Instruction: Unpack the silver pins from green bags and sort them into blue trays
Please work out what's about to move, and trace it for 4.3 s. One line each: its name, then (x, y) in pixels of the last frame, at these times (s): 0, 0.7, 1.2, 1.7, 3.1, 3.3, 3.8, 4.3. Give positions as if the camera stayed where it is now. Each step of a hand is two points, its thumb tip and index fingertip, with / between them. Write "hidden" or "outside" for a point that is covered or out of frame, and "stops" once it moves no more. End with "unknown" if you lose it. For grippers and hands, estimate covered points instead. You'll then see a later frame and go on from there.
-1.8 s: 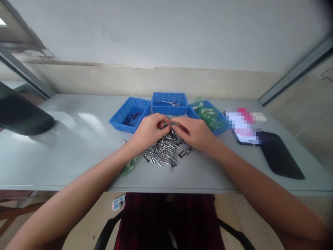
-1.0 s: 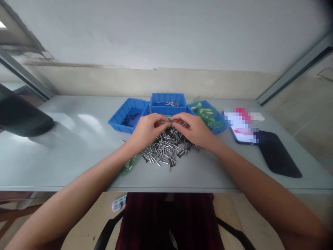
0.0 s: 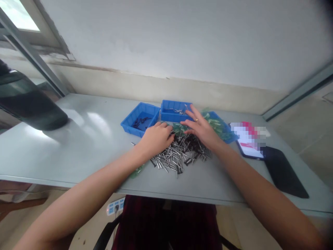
left hand: (173, 135)/(170, 134) (166, 134)/(166, 133) (165, 135)/(163, 136) (163, 134)/(160, 139) (182, 130)/(170, 137) (182, 128)/(170, 135) (184, 130)/(172, 138) (185, 133)/(175, 138)
right hand: (187, 122)/(187, 107) (179, 139)/(175, 140) (178, 141)/(174, 142) (178, 141)/(174, 142) (188, 127)/(190, 136) (187, 129)/(193, 139) (188, 124)/(187, 130) (185, 127)/(189, 134)

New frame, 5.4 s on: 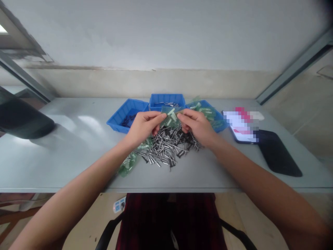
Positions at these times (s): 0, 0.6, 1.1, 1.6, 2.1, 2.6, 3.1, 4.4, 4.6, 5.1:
small green plastic bag of pins: (171, 116) (169, 120) (172, 120) (171, 121) (172, 121) (171, 122) (171, 114) (206, 117) (206, 117) hidden
left hand: (167, 117)/(160, 129) (169, 118)/(166, 110) (168, 121)/(166, 120) (168, 121)/(167, 122) (168, 118)/(166, 120) (168, 117)/(166, 119) (168, 118)/(167, 118) (161, 123)/(161, 126) (153, 121)/(153, 119) (148, 127)/(157, 124)
right hand: (177, 115)/(185, 125) (174, 122)/(174, 122) (172, 125)/(174, 115) (172, 126)/(178, 121) (173, 122)/(180, 121) (175, 119)/(181, 124) (176, 117)/(178, 123) (208, 127)/(218, 127) (205, 116)/(208, 115) (205, 102)/(200, 99)

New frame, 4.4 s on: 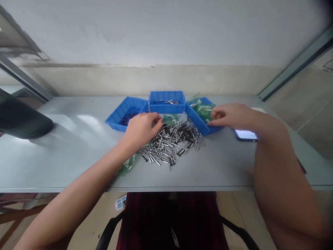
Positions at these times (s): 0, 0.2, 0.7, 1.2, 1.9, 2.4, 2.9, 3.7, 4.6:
small green plastic bag of pins: hidden hidden hidden hidden (172, 117) (172, 121) (173, 123) stops
left hand: (160, 121)/(160, 123) (152, 119)/(152, 117) (147, 125)/(156, 122) (154, 122)/(154, 125) (164, 113)/(165, 114) (169, 117)/(162, 129) (169, 119)/(161, 130) stops
right hand: (208, 124)/(219, 123) (206, 113)/(208, 111) (206, 97)/(200, 95) (181, 123)/(176, 124) (175, 120)/(188, 126) (175, 118)/(188, 130) (175, 117)/(181, 126) (176, 118)/(185, 128) (177, 121)/(180, 126)

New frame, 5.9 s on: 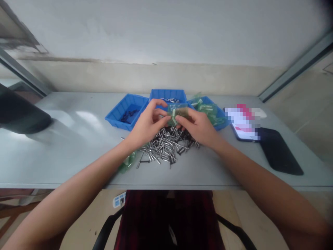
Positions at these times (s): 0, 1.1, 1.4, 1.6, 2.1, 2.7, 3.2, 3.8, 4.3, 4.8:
left hand: (170, 120)/(169, 108) (167, 119)/(168, 119) (165, 121)/(167, 122) (163, 125)/(163, 128) (164, 124)/(165, 127) (162, 123)/(164, 126) (164, 121)/(165, 125) (170, 119)/(171, 123) (172, 124)/(177, 125) (172, 127)/(176, 127)
right hand: (176, 119)/(178, 124) (175, 121)/(183, 132) (174, 122)/(183, 132) (174, 124)/(184, 134) (175, 121)/(185, 133) (175, 120)/(188, 130) (178, 118)/(180, 118) (173, 125)/(177, 116) (176, 122)/(176, 114) (174, 125)/(176, 115)

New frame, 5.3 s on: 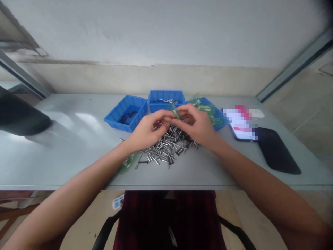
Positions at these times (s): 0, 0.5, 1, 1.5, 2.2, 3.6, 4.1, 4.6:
small green plastic bag of pins: (176, 114) (176, 116) (174, 113) (173, 112) (172, 112) (167, 109) (170, 109) (174, 115)
left hand: (168, 125)/(176, 118) (170, 120)/(167, 123) (168, 117)/(166, 120) (168, 116)/(166, 119) (167, 116)/(164, 120) (160, 108)/(158, 115) (169, 118)/(168, 120) (168, 116)/(168, 104)
right hand: (173, 121)/(175, 114) (176, 120)/(176, 114) (178, 116)/(176, 109) (175, 116)/(181, 124) (176, 116)/(182, 125) (177, 116)/(176, 107) (167, 130)/(164, 117) (172, 122)/(179, 130)

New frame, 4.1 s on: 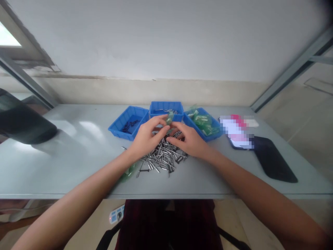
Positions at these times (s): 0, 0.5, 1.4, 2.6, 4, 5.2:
small green plastic bag of pins: (170, 119) (174, 125) (169, 125) (171, 127) (176, 119) (205, 119)
left hand: (169, 128)/(168, 130) (168, 126)/(168, 115) (168, 126)/(165, 125) (167, 125)/(167, 129) (166, 128)/(172, 128) (165, 134)/(167, 135)
right hand: (167, 138)/(165, 126) (172, 132)/(179, 139) (171, 135)/(169, 121) (175, 129)/(174, 130) (180, 125)/(175, 124) (216, 111)/(207, 110)

